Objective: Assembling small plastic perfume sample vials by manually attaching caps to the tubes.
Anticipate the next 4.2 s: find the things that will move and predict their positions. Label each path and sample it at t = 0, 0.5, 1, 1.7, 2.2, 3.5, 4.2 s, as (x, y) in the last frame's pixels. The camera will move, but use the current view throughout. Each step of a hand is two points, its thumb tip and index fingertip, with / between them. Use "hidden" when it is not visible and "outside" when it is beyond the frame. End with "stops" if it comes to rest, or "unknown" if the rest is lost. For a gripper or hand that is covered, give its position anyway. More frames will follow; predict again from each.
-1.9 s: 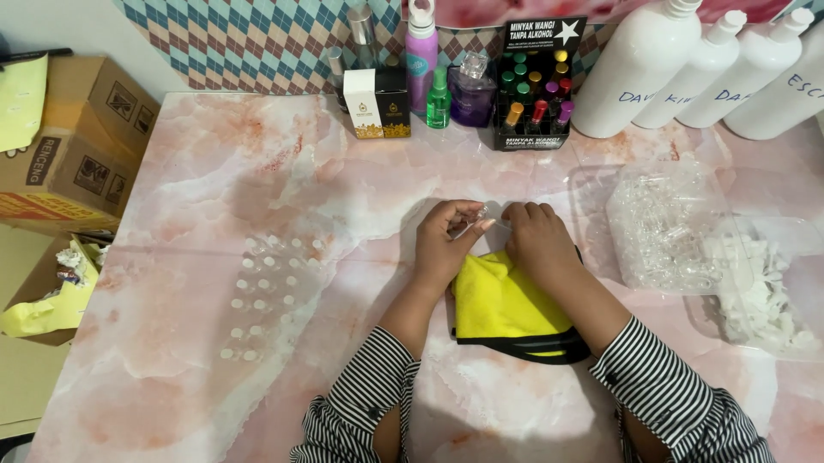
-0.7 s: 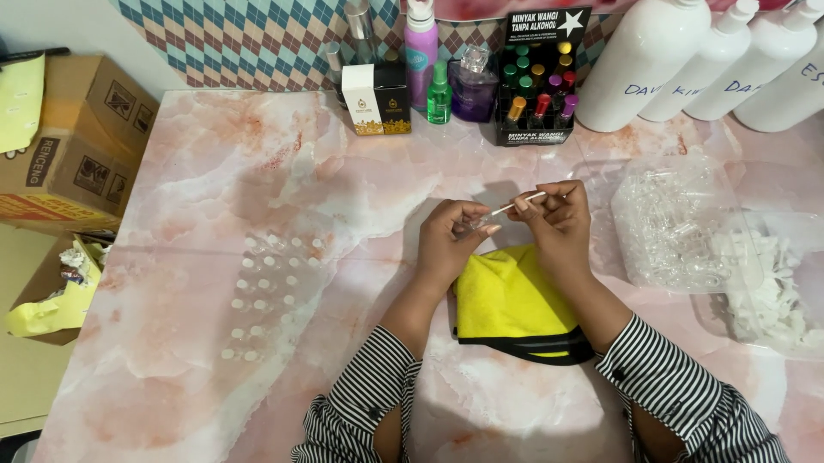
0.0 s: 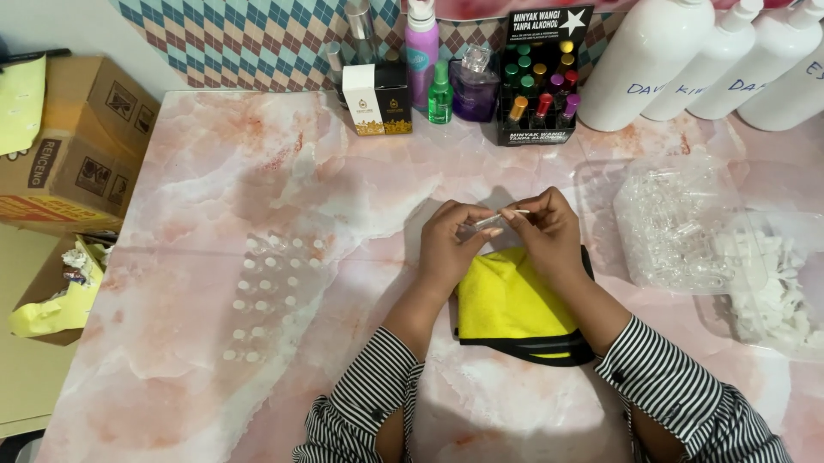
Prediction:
small clear vial: (480, 226) (462, 203) (452, 199) (479, 214) (478, 212) (797, 298) hidden
yellow cloth with black trim: (520, 305) (520, 305) (523, 300) (526, 287) (530, 291) (538, 301) (538, 301)
left hand: (497, 230)/(493, 213) (465, 201)/(468, 185) (450, 196)/(458, 186) (499, 219)/(493, 202) (489, 211)/(493, 196) (792, 309)/(804, 289) (776, 308)/(777, 299)
right hand: (504, 212)/(522, 210) (500, 220)/(511, 197) (473, 255)/(470, 241) (501, 222)/(505, 217) (496, 228)/(504, 229) (763, 279)/(757, 260) (745, 295)/(740, 271)

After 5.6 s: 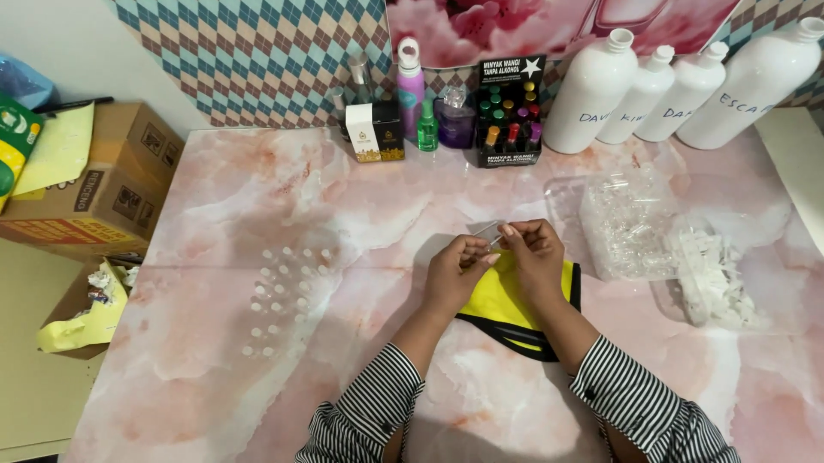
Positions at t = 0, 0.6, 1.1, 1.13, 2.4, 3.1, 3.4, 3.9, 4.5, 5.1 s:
small clear vial: (485, 247) (476, 248) (475, 248) (474, 248) (323, 281) hidden hidden hidden hidden hidden
yellow cloth with black trim: (515, 300) (515, 300) (515, 300) (515, 300) (515, 300) (515, 289) (533, 307) (526, 318) stops
white vial cap: (502, 231) (488, 240) (485, 238) (485, 238) (318, 273) hidden hidden hidden hidden hidden
small clear vial: hidden hidden hidden hidden hidden hidden hidden hidden (624, 218) (471, 228)
left hand: (496, 256)/(487, 245) (486, 251)/(481, 242) (476, 253)/(477, 234) (475, 253)/(476, 235) (325, 315)/(318, 298) (434, 318)/(435, 297) (483, 318)/(491, 274) (610, 259)/(618, 221) (627, 250)/(629, 211) (470, 238)/(469, 211)
right hand: (504, 226)/(511, 228) (498, 234)/(488, 242) (483, 246)/(492, 234) (482, 245)/(492, 234) (326, 290)/(323, 274) (463, 255)/(463, 241) (477, 281)/(473, 269) (621, 230)/(611, 204) (623, 225)/(623, 209) (478, 227)/(475, 218)

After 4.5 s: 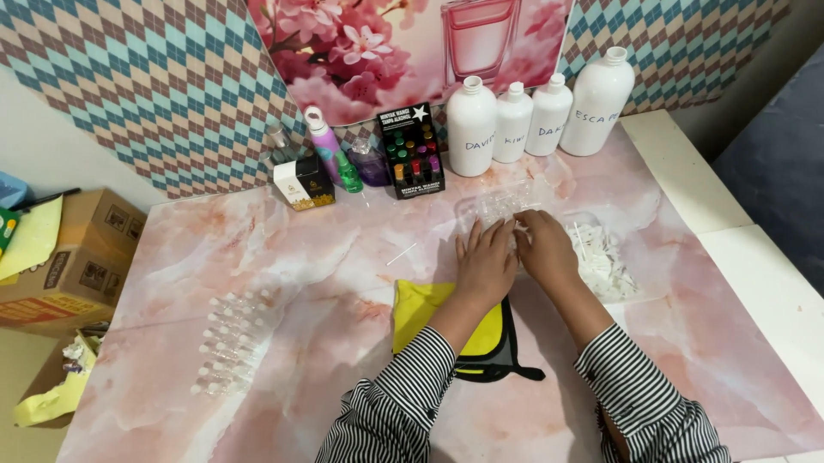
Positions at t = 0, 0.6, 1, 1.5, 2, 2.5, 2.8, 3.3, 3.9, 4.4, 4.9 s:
small clear vial: (519, 228) (388, 256) (373, 259) (376, 260) stops
left hand: (513, 254)/(512, 221) (388, 265)/(382, 242) (381, 264)/(375, 247) (385, 267)/(380, 250) (390, 269)/(388, 257) stops
right hand: (518, 234)/(517, 220) (396, 255)/(393, 248) (418, 281)/(413, 259) (416, 253)/(415, 247) (410, 244)/(426, 225) (411, 248)/(424, 238) (404, 251)/(416, 244) (405, 253)/(418, 246) (408, 250)/(422, 244) (408, 252)/(422, 247) (416, 248)/(427, 242)

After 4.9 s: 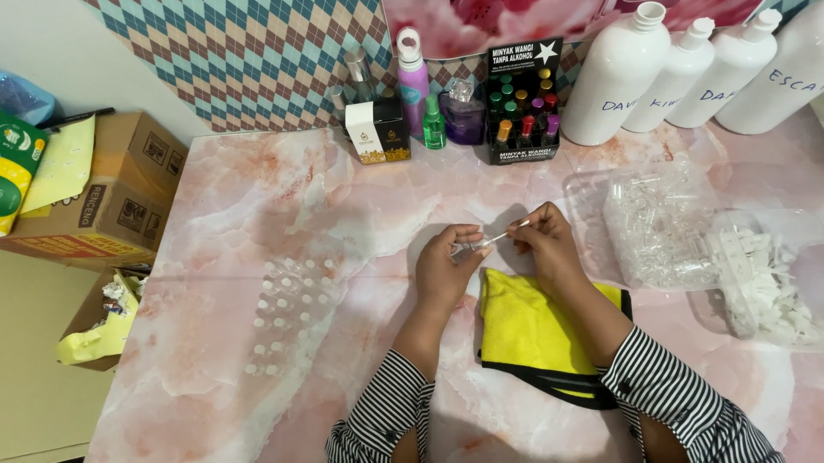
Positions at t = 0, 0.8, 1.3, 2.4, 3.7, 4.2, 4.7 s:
left hand: (488, 254)/(480, 233) (468, 234)/(480, 227) (488, 251)/(477, 226) (479, 240)/(481, 228) (491, 253)/(480, 229) (478, 237)/(479, 226) (478, 236)/(479, 228)

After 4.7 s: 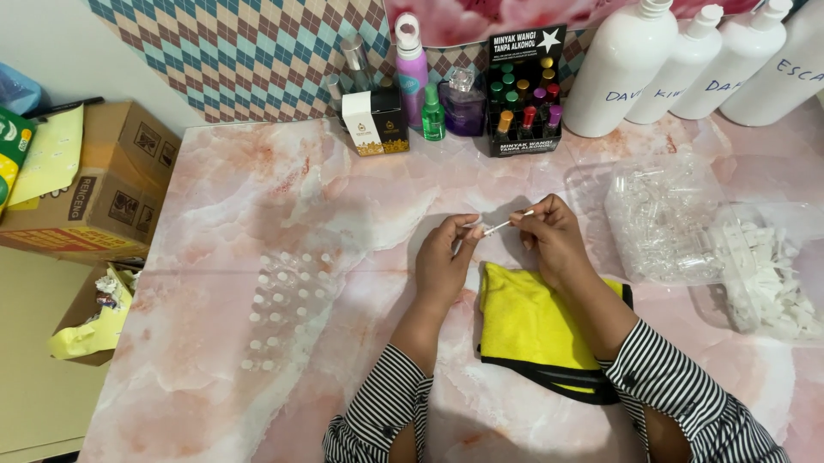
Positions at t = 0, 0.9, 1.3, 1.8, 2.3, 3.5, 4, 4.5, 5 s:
left hand: (478, 229)/(479, 221) (489, 247)/(477, 223) (476, 230)/(476, 219) (471, 225)/(481, 228) (494, 243)/(482, 228) (475, 228)/(484, 224) (491, 239)/(483, 225) (496, 252)/(483, 226) (495, 251)/(485, 227)

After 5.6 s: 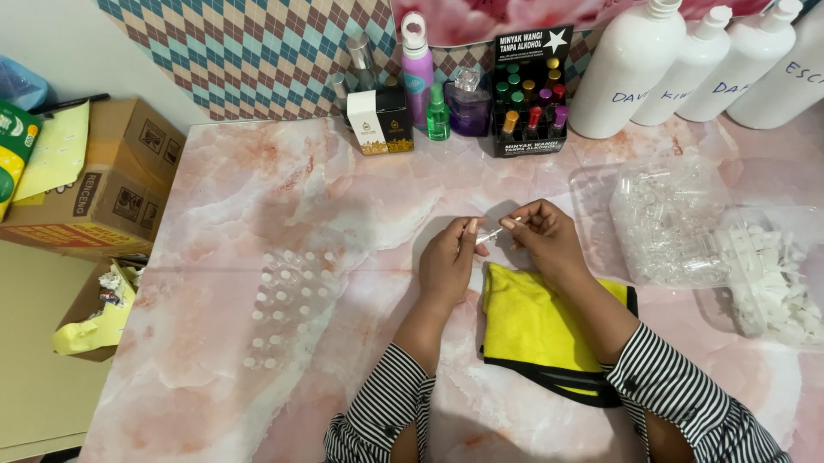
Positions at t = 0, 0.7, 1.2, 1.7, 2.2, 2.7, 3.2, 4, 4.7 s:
white cotton swab: (498, 231) (506, 226) (515, 221) (506, 229) (502, 231) (514, 226) (504, 231) (502, 232) (518, 224)
left hand: (471, 224)/(486, 224) (499, 251)/(483, 225) (490, 231)/(486, 224) (498, 245)/(485, 226) (499, 245)/(485, 224) (482, 227)/(485, 225) (501, 248)/(485, 224) (496, 246)/(482, 223) (492, 237)/(494, 234)
right hand: (507, 221)/(516, 218) (514, 213)/(526, 214) (525, 205)/(541, 210) (514, 213)/(528, 216) (511, 216)/(527, 219) (526, 207)/(541, 214) (513, 216)/(530, 221) (512, 218)/(529, 222) (527, 204)/(542, 211)

